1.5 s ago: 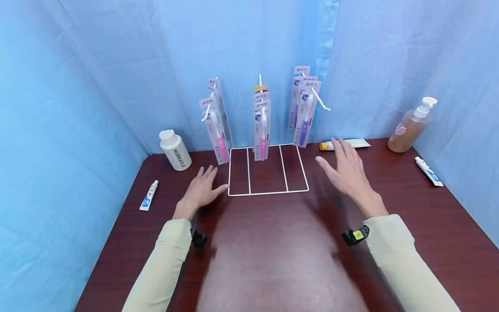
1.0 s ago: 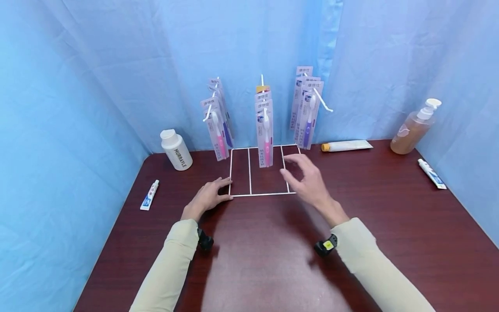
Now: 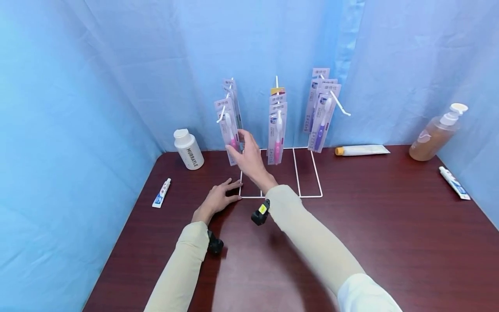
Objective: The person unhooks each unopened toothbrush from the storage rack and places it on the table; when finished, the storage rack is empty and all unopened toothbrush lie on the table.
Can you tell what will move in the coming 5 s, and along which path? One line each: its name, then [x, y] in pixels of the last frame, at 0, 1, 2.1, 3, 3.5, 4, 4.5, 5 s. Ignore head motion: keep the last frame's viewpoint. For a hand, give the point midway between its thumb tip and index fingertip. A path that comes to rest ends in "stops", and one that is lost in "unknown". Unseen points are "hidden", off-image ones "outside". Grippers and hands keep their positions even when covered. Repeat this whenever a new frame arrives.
pink toothbrush in white pack: [228, 133] [244, 139] [272, 210] [266, 235] [266, 240] stops
right hand: [237, 139] [259, 146] [279, 207] [274, 230] [276, 230] [255, 185] [243, 145] [244, 131]

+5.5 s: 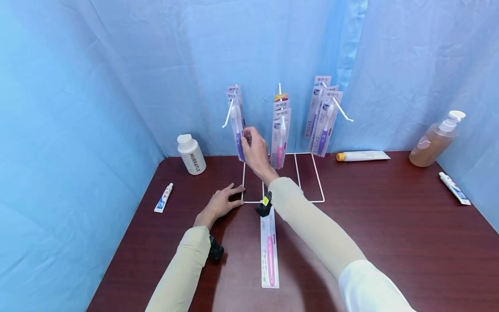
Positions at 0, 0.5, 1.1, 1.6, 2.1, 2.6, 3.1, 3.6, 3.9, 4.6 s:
purple toothbrush in white pack: [238, 128] [241, 145] [245, 162] [259, 184] [285, 231] [286, 242] stops
right hand: [247, 135] [252, 147] [257, 166] [270, 190] [294, 229] [295, 238] [297, 233] [271, 189] [253, 162] [249, 131]

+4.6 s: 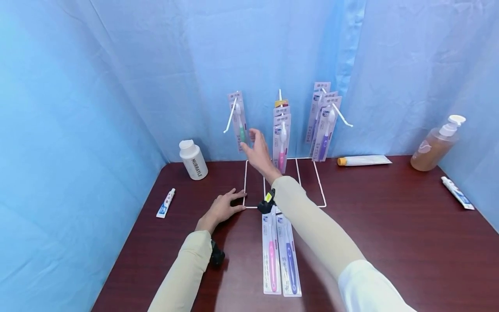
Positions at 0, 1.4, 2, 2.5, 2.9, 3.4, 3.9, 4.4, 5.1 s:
green toothbrush in white pack: [240, 124] [244, 143] [257, 163] [257, 169] [281, 191] [306, 234] [305, 248] [306, 253] [306, 253]
right hand: [250, 136] [252, 137] [260, 153] [261, 163] [286, 184] [311, 225] [309, 237] [313, 235] [300, 162]

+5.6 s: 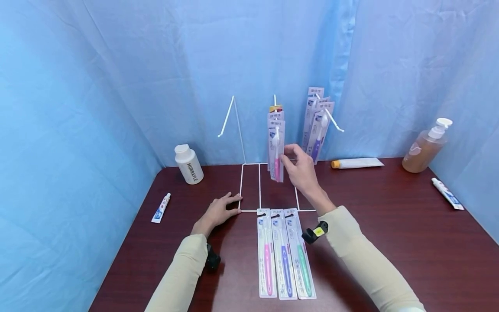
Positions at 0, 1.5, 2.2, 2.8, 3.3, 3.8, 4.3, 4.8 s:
pink toothbrush in white pack: [277, 152] [303, 210] [320, 251] stops
right hand: [284, 153] [311, 198] [322, 232] [321, 228] [308, 194] [290, 168] [286, 146] [282, 145]

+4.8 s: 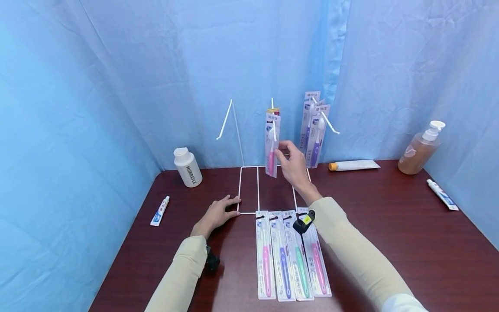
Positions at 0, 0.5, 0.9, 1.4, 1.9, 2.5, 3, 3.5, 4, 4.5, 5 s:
pink toothbrush in white pack: [272, 146] [276, 163] [282, 180] [308, 199] [330, 239] [330, 252] stops
blue toothbrush in yellow pack: [273, 111] [273, 111] [273, 111] [273, 111] [273, 111] [273, 111] [273, 111] [273, 111] [274, 138] [275, 153] [279, 180]
right hand: [280, 148] [286, 159] [293, 173] [317, 189] [333, 223] [333, 236] [324, 210] [292, 160] [283, 134] [281, 146] [286, 172]

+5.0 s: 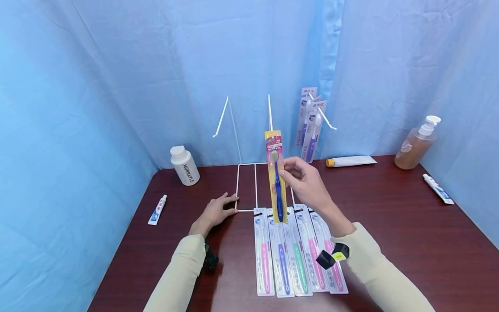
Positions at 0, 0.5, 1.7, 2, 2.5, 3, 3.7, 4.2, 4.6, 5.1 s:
blue toothbrush in yellow pack: [276, 178] [310, 203] [342, 244] stops
purple toothbrush in white pack: [313, 133] [313, 133] [313, 133] [313, 133] [313, 133] [313, 133] [313, 139] [318, 152] [327, 167] [339, 172]
right hand: [283, 169] [315, 187] [343, 225] [343, 223] [335, 174] [324, 135] [324, 134] [329, 144] [339, 159] [353, 165]

